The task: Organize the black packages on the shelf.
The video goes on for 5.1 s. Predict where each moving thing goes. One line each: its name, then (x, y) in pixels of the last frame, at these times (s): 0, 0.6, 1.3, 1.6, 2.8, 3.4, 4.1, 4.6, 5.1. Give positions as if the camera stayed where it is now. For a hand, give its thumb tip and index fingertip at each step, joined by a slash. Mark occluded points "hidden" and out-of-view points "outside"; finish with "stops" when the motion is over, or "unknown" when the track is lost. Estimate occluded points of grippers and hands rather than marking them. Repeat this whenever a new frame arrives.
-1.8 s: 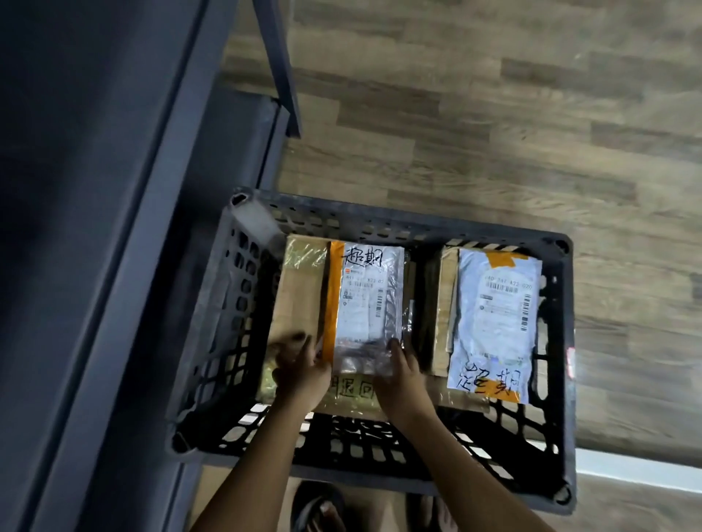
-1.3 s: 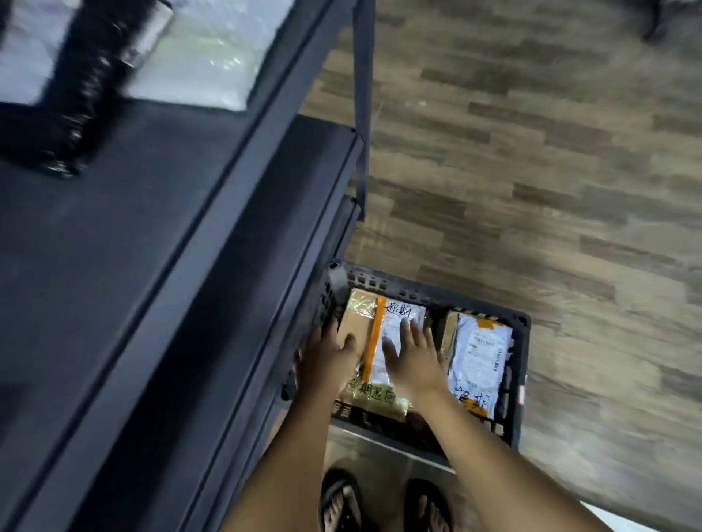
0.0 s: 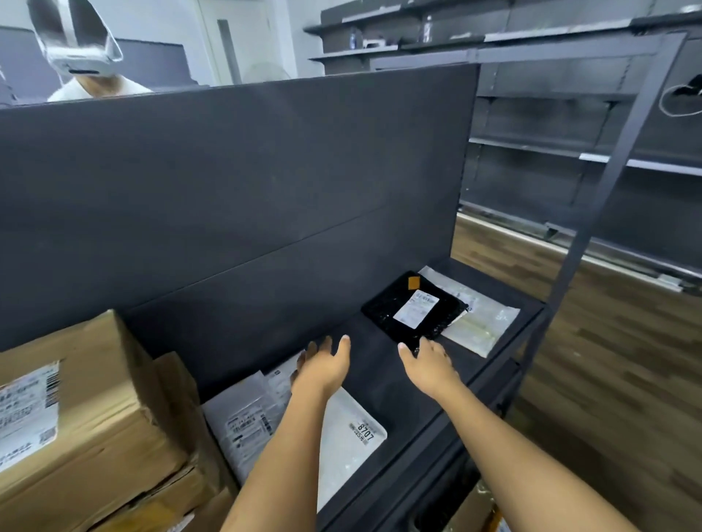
black bubble mailer: (414, 309) (414, 309) (416, 314) (415, 309) (294, 290) (302, 324) (276, 275) (279, 349) (285, 403)
left hand: (344, 338)/(329, 336) (366, 320)/(351, 320) (381, 317)/(368, 321) (374, 317)/(361, 321) (239, 326)/(229, 324) (221, 328)/(213, 316) (223, 332)/(222, 315) (232, 407)/(222, 402) (274, 437)/(234, 430)
right hand: (400, 343)/(423, 335) (399, 326)/(419, 325) (414, 335)/(426, 343) (409, 325)/(418, 325) (339, 315)/(328, 294) (325, 274)/(316, 266) (332, 285)/(326, 277) (323, 342)/(316, 332) (325, 389)/(318, 385)

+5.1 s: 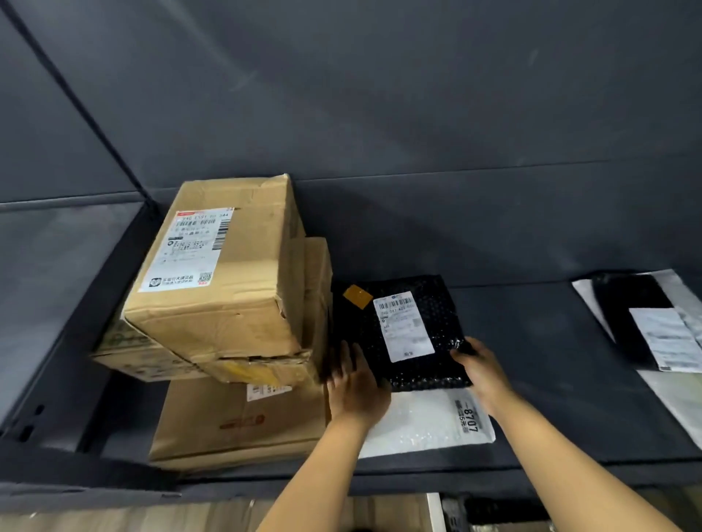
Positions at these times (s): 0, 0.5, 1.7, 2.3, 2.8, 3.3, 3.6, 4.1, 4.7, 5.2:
small black package with orange tape: (649, 321) (649, 321) (649, 321) (649, 321) (660, 316) (647, 303) (650, 286) (528, 237) (451, 244) (421, 241)
left hand: (379, 370)/(347, 338) (382, 379)/(359, 351) (502, 349)/(474, 323) (609, 366)/(582, 339) (610, 359)/(600, 337) (576, 337)/(562, 316) (564, 318)/(570, 268) (450, 253)/(516, 216) (421, 243)/(445, 232) (400, 227)/(416, 218)
right hand: (450, 354)/(444, 346) (441, 361)/(441, 356) (550, 373)/(570, 370) (685, 402)/(695, 406) (690, 366)/outside (667, 345)/(671, 339) (681, 323)/(693, 320) (602, 274)/(593, 255) (507, 233)/(495, 207) (461, 249)/(453, 241)

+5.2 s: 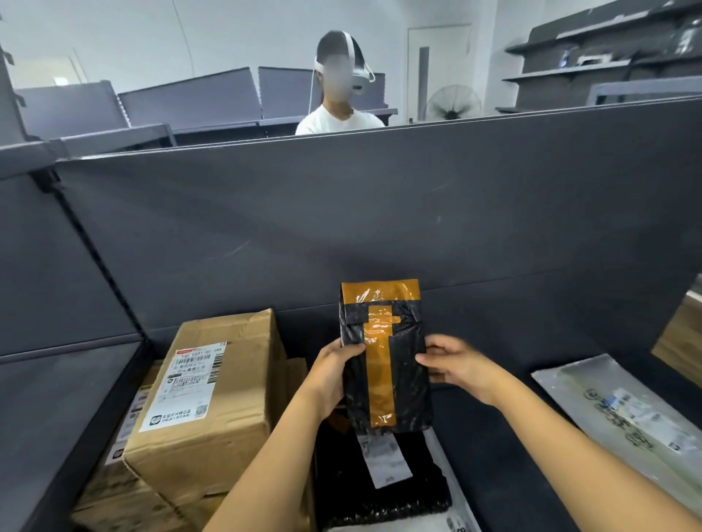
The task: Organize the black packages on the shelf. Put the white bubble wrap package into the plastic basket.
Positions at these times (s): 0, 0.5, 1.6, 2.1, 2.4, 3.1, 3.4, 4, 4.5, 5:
small black package with orange tape: (384, 355) (397, 346) (357, 439) (350, 455) (351, 450) (356, 440) stops
white bubble wrap package: (634, 428) (634, 428) (634, 428) (634, 428) (634, 428) (634, 428) (635, 432) (654, 427) (661, 411) (535, 373)
left hand: (364, 346)/(376, 338) (389, 331)/(409, 329) (348, 451)/(330, 426) (353, 467)/(325, 445) (354, 444)/(335, 419) (541, 439)/(534, 414) (565, 457)/(554, 432) (509, 426)/(501, 404) (525, 362)/(507, 343) (463, 327)/(455, 323)
right hand: (415, 360)/(409, 353) (397, 336)/(390, 321) (399, 465)/(392, 426) (393, 471)/(370, 446) (405, 469)/(396, 439) (666, 508)/(679, 501) (692, 524)/outside (700, 483)/outside outside (551, 275)/(552, 246)

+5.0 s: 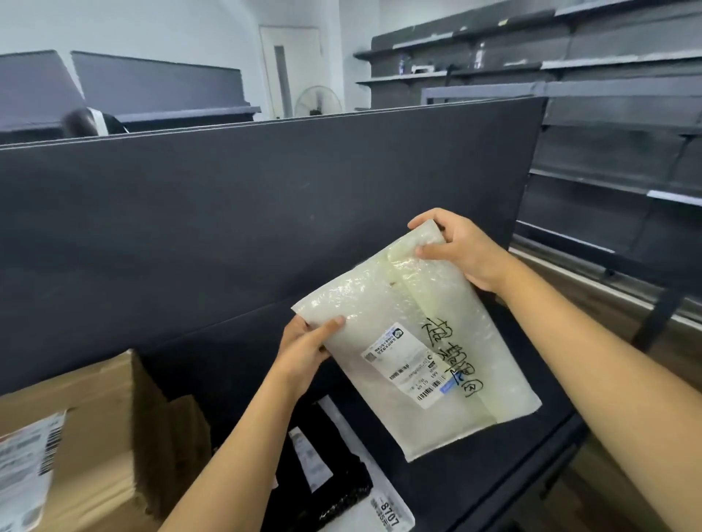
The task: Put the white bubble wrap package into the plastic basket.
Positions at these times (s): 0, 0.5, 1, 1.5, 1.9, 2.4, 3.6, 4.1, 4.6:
white bubble wrap package: (417, 342) (342, 287) (356, 285) (386, 293) (457, 363) outside hidden outside outside
left hand: (348, 319)/(341, 316) (254, 319)/(260, 312) (270, 333)/(272, 325) (290, 332)/(284, 346) (369, 387)/(369, 394) (510, 528)/(505, 511) unknown
right hand: (411, 255)/(407, 230) (440, 256)/(455, 242) (438, 292)/(438, 283) (472, 306)/(471, 296) (566, 401)/(562, 394) outside unknown

